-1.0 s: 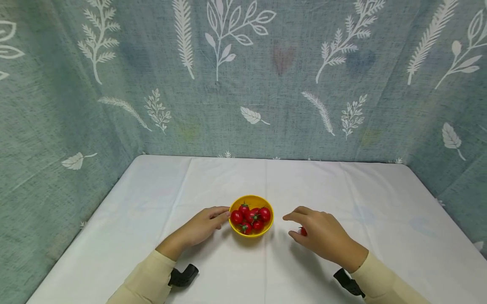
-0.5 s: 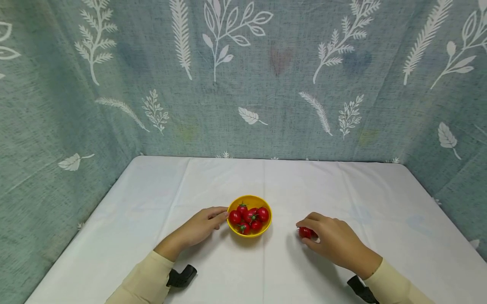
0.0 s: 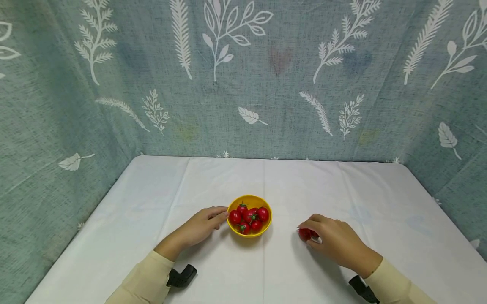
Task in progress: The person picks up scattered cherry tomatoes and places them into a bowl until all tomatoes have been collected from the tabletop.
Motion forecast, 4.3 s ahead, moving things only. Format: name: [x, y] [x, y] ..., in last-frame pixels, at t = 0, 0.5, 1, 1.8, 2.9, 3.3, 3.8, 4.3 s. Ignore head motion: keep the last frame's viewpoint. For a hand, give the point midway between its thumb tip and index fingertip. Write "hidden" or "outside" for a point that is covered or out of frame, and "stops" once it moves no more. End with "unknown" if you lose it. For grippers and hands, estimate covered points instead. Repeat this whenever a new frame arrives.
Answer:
red cherry tomato: [305, 234] [306, 233] [303, 231] [275, 215] [255, 208] stops
right hand: [294, 236] [295, 236] [292, 232] [264, 216] [245, 210] [244, 209] [246, 208] [269, 213]

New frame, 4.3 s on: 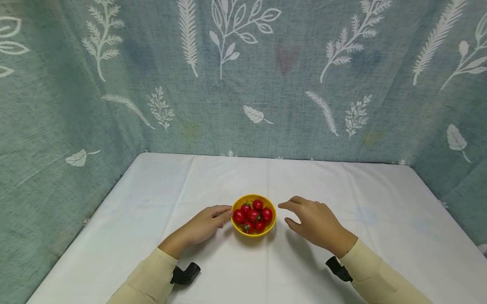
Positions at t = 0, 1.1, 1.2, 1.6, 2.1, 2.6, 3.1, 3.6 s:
red cherry tomato: hidden [318, 230] [318, 230] [321, 230] [317, 228] [300, 220] [272, 216] [265, 217]
right hand: [273, 213] [305, 231] [306, 231] [307, 235] [305, 231] [288, 223] [260, 219] [253, 220]

